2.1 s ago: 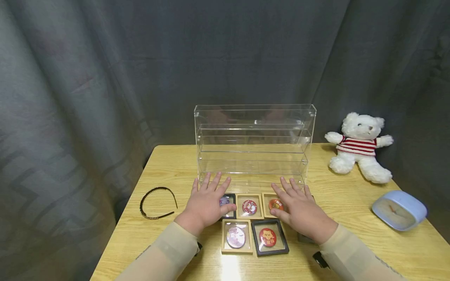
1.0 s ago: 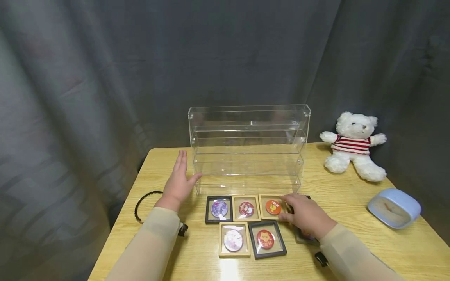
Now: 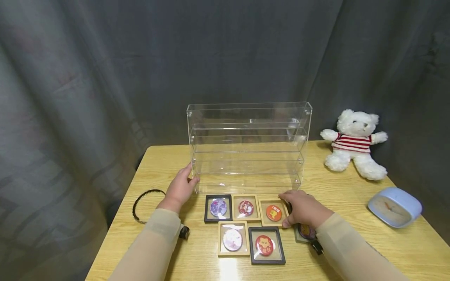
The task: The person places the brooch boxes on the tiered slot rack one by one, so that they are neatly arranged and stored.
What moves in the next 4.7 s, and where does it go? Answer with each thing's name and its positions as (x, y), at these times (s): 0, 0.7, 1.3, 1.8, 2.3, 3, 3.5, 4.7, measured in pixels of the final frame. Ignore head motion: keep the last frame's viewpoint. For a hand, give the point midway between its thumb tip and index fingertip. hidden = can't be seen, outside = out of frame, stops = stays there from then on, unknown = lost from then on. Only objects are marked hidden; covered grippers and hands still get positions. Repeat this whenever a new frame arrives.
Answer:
wooden brooch box with orange badge: (274, 212) (279, 211) (284, 175) (287, 171) (283, 183) stops
wooden brooch box with red-white badge: (245, 208) (245, 208) (245, 208) (245, 208) (245, 208) (245, 208) (246, 208) (255, 179)
right hand: (284, 213) (288, 207) (301, 176) (304, 169) (301, 175) (267, 195) (256, 207) (270, 179)

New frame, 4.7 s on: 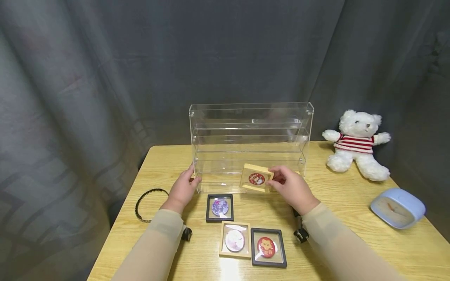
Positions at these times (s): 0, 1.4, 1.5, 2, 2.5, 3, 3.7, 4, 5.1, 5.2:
black brooch box with red lion badge: (267, 247) (267, 247) (267, 247) (267, 247) (267, 247) (269, 246) (261, 209) (249, 184) (233, 176) (233, 178)
right hand: (271, 178) (273, 179) (273, 180) (272, 180) (271, 227) (279, 248) (271, 207) (260, 181) (242, 175) (242, 176)

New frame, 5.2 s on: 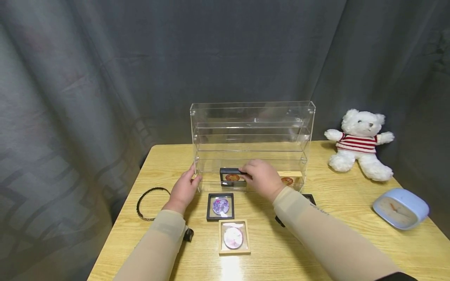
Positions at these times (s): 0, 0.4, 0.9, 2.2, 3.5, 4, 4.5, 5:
wooden brooch box with pink badge: (233, 237) (233, 237) (233, 237) (238, 231) (293, 148) (288, 158) stops
right hand: (243, 175) (242, 178) (241, 205) (251, 227) (310, 143) (306, 153) (306, 155) (276, 163)

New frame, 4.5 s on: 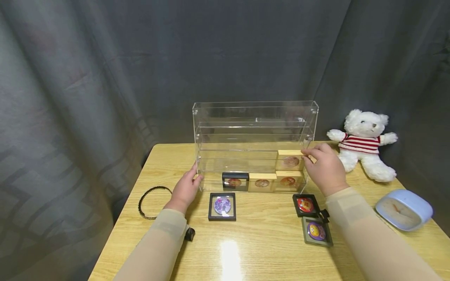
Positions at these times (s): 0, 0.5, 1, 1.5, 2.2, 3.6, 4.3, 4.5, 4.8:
black brooch box with purple badge: (222, 206) (222, 206) (222, 206) (223, 207) (225, 201) (264, 154) (263, 161) stops
right hand: (308, 155) (278, 163) (238, 202) (232, 207) (236, 199) (278, 151) (293, 152) (307, 164) (312, 191)

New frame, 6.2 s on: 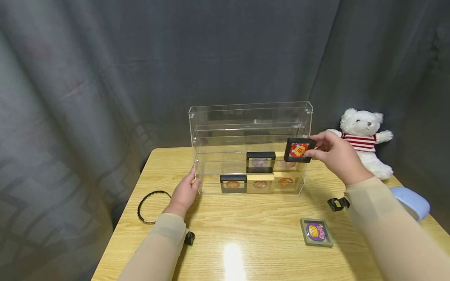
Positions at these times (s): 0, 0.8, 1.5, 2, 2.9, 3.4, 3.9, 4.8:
black brooch box with red-yellow badge: (300, 150) (297, 123) (292, 136) (289, 140) (284, 140) stops
gray-green brooch box with purple-yellow badge: (316, 232) (316, 232) (316, 232) (316, 232) (316, 232) (312, 229) (295, 222) (277, 148)
right hand: (313, 147) (313, 120) (305, 129) (306, 135) (314, 222) (312, 234) (299, 223) (289, 141)

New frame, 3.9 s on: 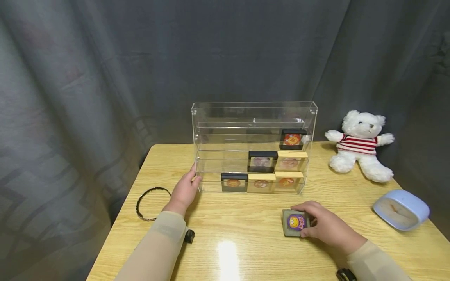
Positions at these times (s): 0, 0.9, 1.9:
gray-green brooch box with purple-yellow badge: (296, 222) (281, 148) (273, 132)
right hand: (299, 224) (293, 141) (282, 124)

